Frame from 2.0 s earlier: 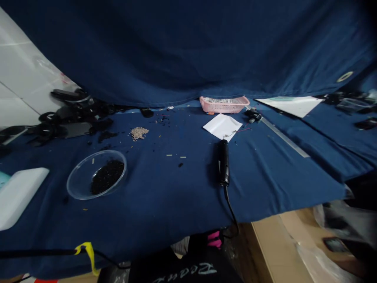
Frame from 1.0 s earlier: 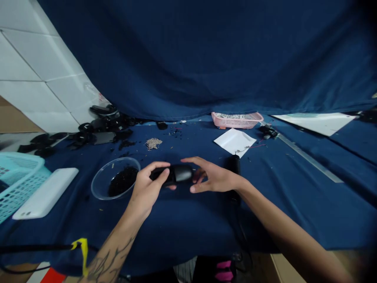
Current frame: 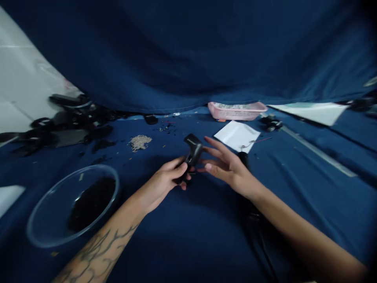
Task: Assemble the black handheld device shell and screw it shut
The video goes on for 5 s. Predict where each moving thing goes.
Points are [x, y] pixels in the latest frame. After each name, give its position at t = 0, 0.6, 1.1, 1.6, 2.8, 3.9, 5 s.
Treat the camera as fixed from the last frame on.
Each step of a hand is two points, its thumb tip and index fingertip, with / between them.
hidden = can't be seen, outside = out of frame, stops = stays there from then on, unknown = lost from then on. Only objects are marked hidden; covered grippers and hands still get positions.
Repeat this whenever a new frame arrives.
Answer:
black curved device shell: [190, 157] [194, 162] [180, 160] [165, 153] [165, 156] [174, 149] [182, 157]
flat black shell half with motor and red wires: hidden hidden [372, 137] [352, 138] [165, 226] [177, 216] [179, 224]
left hand: [192, 162]/[197, 160] [201, 173]/[193, 162] [187, 165]/[177, 157] [177, 158]/[166, 148] [194, 176]/[193, 184] [178, 150]/[175, 145] [185, 161]/[181, 144]
right hand: [207, 166]/[206, 137] [204, 171]/[199, 144] [256, 139]/[253, 135] [346, 137]/[361, 137] [196, 189]/[190, 186] [206, 157]/[202, 160] [200, 160]/[201, 152]

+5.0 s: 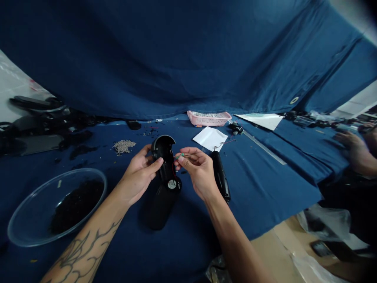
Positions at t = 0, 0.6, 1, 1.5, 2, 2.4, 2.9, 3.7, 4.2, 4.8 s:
black curved device shell: [164, 156] [168, 160] [169, 159] [168, 159] [168, 159] [168, 159] [157, 162] [142, 166] [150, 166] [156, 164]
flat black shell half with motor and red wires: [163, 202] [170, 210] [170, 208] [170, 209] [170, 208] [171, 209] [165, 205] [182, 206] stops
left hand: [167, 158]/[163, 146] [174, 168]/[169, 140] [175, 170]/[169, 139] [175, 173]/[168, 139] [176, 173]/[168, 139] [175, 174]/[168, 139] [170, 161]/[166, 150] [150, 162]/[147, 160] [161, 160]/[159, 154] [162, 162]/[162, 155]
right hand: [178, 157]/[179, 151] [179, 157]/[177, 158] [181, 157]/[177, 158] [181, 157]/[177, 157] [178, 156]/[174, 156] [178, 157]/[173, 157] [162, 160]/[175, 160] [99, 120]/[103, 117] [157, 123]/[159, 126] [172, 157]/[168, 150]

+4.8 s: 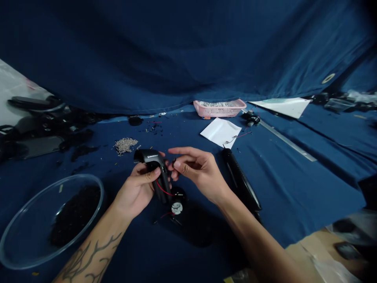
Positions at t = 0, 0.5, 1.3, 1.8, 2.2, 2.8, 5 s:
black curved device shell: [156, 171] [156, 169] [153, 172] [154, 176] [150, 172] [150, 170] [150, 182]
small black switch button: [174, 163] [170, 166] [168, 168] [167, 171] hidden hidden hidden
left hand: [163, 167]/[163, 157] [165, 166]/[164, 156] [170, 170]/[168, 164] [172, 170]/[169, 158] [167, 165]/[162, 160] [166, 164]/[159, 158] [130, 167]/[159, 168]
right hand: [174, 164]/[169, 154] [170, 169]/[169, 165] [165, 172]/[168, 165] [164, 175]/[179, 169] [150, 187]/[163, 174] [149, 197]/[160, 169] [148, 208]/[167, 190]

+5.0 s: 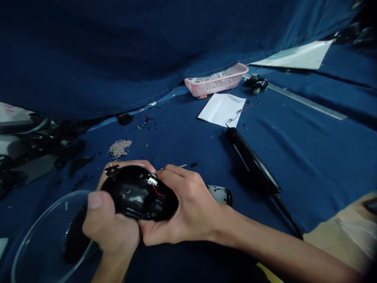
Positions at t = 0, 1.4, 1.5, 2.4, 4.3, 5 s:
black curved device shell: [139, 193] [156, 191] [155, 192] [157, 194] [155, 170] [155, 169]
left hand: [103, 185]/[147, 174] [141, 156]/[154, 161] [141, 156]/[154, 162] [143, 157]/[157, 167] unknown
right hand: [145, 221]/[163, 197] [147, 201]/[153, 187] [148, 208]/[156, 191] [145, 203]/[155, 196] [156, 187]/[169, 178] [168, 179]/[167, 180]

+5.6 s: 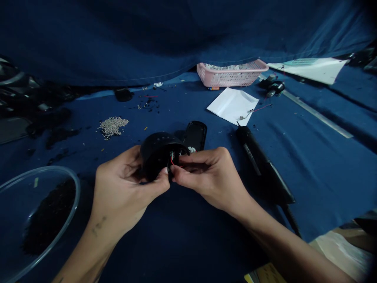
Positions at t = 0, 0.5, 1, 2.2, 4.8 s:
black curved device shell: [163, 157] [154, 154] hidden [153, 156] [166, 157]
flat black shell half with motor and red wires: [193, 139] [193, 139] [193, 139] [193, 139] [198, 152]
left hand: [169, 167]/[165, 156] [164, 161]/[156, 153] unknown
right hand: [169, 171]/[174, 176] [173, 166]/[169, 161] [210, 158]/[202, 156] [166, 153]/[169, 157] [182, 162]/[182, 153]

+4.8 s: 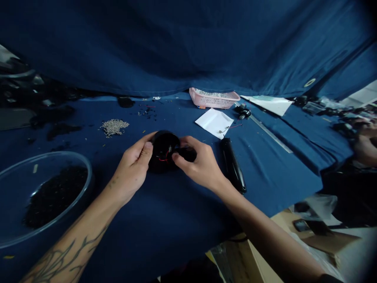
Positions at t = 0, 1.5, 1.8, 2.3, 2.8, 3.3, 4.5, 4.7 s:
black curved device shell: [164, 152] [173, 149] [173, 151] [166, 160] [163, 156] [159, 158] stops
flat black shell half with motor and red wires: [186, 154] [188, 155] [189, 155] [187, 155] [191, 160] [192, 175] [189, 174] [188, 173]
left hand: [155, 142]/[161, 132] [170, 160]/[171, 143] [170, 160]/[172, 147] [168, 169]/[157, 128] [167, 157]/[165, 135] [172, 160]/[167, 147] [170, 159]/[160, 138] [172, 160]/[160, 138]
right hand: [175, 157]/[175, 150] [172, 160]/[179, 158] [171, 161]/[180, 160] [181, 160]/[173, 151] [197, 160]/[194, 156] [197, 176]/[196, 164] [192, 178]/[194, 164] [189, 177]/[191, 172]

